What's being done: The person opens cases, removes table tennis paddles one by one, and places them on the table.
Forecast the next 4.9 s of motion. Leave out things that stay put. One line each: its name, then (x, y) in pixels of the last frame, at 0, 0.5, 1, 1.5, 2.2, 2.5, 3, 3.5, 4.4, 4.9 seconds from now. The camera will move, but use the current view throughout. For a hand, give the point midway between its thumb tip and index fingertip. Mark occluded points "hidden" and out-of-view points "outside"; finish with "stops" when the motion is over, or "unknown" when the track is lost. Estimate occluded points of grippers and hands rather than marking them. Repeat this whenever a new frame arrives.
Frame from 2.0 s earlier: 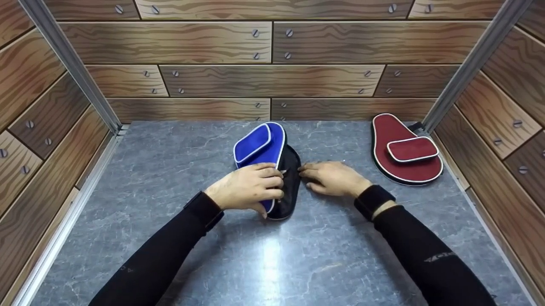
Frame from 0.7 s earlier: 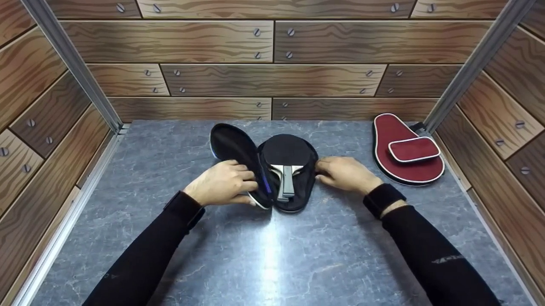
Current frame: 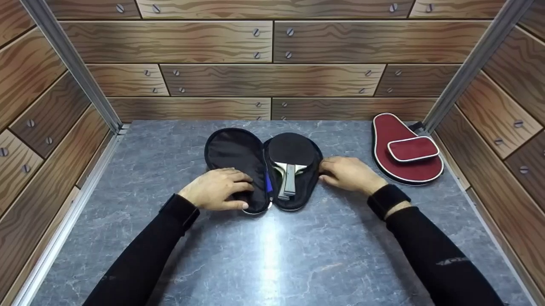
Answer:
blue paddle case with black lining: (264, 170) (268, 170) (278, 167) (289, 164) (290, 163) (288, 160) (288, 160) (288, 160) (292, 167) (291, 166)
black table tennis paddle: (290, 158) (295, 157) (305, 155) (316, 153) (315, 153) (315, 153) (315, 153) (314, 151) (306, 141) (305, 139)
left hand: (260, 201) (261, 204) (272, 201) (284, 197) (307, 189) (319, 187) (328, 187) (322, 184) (304, 155) (300, 146)
right hand: (328, 180) (331, 180) (338, 178) (344, 176) stops

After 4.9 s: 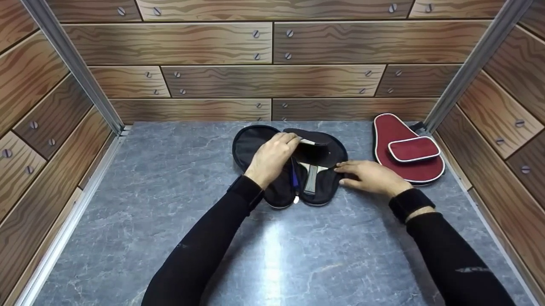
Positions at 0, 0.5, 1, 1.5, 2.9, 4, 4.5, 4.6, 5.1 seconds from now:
black table tennis paddle: (305, 139) (294, 131) (272, 123) (249, 119) (183, 117) (151, 128) (148, 134) (147, 135) (148, 139)
left hand: (301, 147) (290, 142) (268, 136) (246, 134) (180, 130) (149, 140) (149, 149) (149, 152) (154, 161)

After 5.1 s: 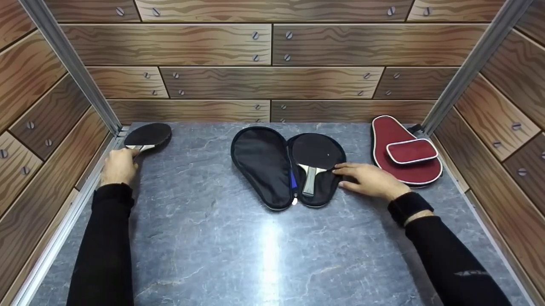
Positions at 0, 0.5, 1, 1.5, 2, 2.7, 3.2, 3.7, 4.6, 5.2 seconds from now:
blue paddle case with black lining: (289, 167) (289, 166) (289, 166) (288, 167) (285, 167) (282, 166) (280, 166) stops
black table tennis paddle: (313, 158) (313, 158) (313, 158) (313, 158) (313, 158) (313, 158) (313, 158) (303, 165) stops
left hand: (151, 162) (155, 164) (154, 170) (171, 156) (201, 149) (250, 156) (278, 172) (296, 187) (296, 194) (293, 188)
right hand: (343, 181) (343, 182) (343, 182) (342, 182) (338, 186) (331, 193) (327, 195) stops

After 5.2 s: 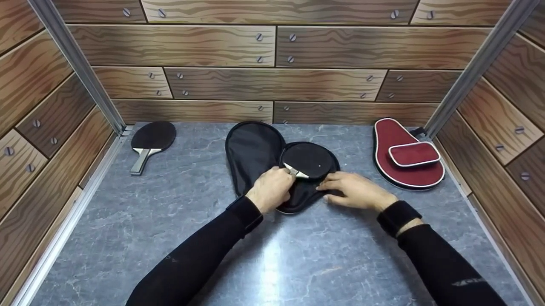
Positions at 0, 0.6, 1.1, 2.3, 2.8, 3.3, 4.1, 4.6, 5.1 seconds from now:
blue paddle case with black lining: (280, 165) (287, 173) (284, 172) (280, 168) (280, 168) (286, 170) (291, 173) stops
black table tennis paddle: (305, 162) (303, 156) (304, 153) (269, 129) (248, 119) (226, 115) (203, 126) (199, 130) (195, 132)
left hand: (295, 189) (292, 168) (295, 158) (259, 139) (239, 130) (220, 127) (199, 134) (195, 139) (194, 143)
right hand: (327, 197) (327, 197) (327, 197) (327, 197) (327, 197) (335, 197) (342, 194) stops

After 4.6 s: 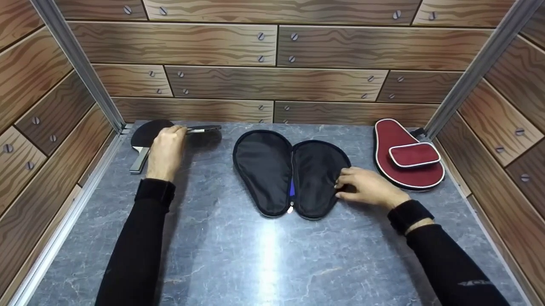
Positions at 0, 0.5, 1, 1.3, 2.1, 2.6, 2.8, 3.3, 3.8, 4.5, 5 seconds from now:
black table tennis paddle: (199, 129) (195, 131) (194, 133) (195, 136) stops
left hand: (195, 138) (195, 141) (192, 152) (196, 160) (198, 169) (204, 169) (213, 162) (235, 163) (240, 161) (258, 149) (275, 157)
right hand: (342, 196) (342, 196) (342, 196) (342, 196) (342, 196) (343, 196) (342, 196) (336, 197) (335, 197) (329, 196) (321, 195)

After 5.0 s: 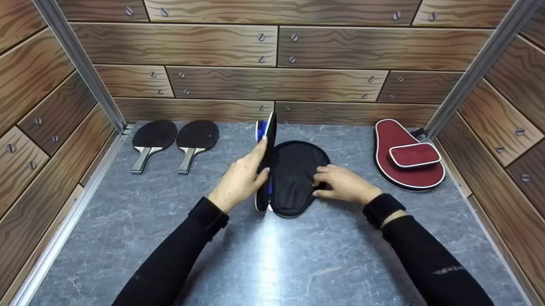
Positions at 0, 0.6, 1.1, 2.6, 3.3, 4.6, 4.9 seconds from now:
blue paddle case with black lining: (287, 171) (286, 167) (280, 161) (276, 166) (257, 163) (213, 196) (195, 202)
left hand: (275, 157) (282, 162) (278, 178) (266, 196) (249, 194) (184, 217) (164, 213)
right hand: (321, 195) (311, 195) (306, 194) (324, 187) (326, 187) (331, 190) (331, 189)

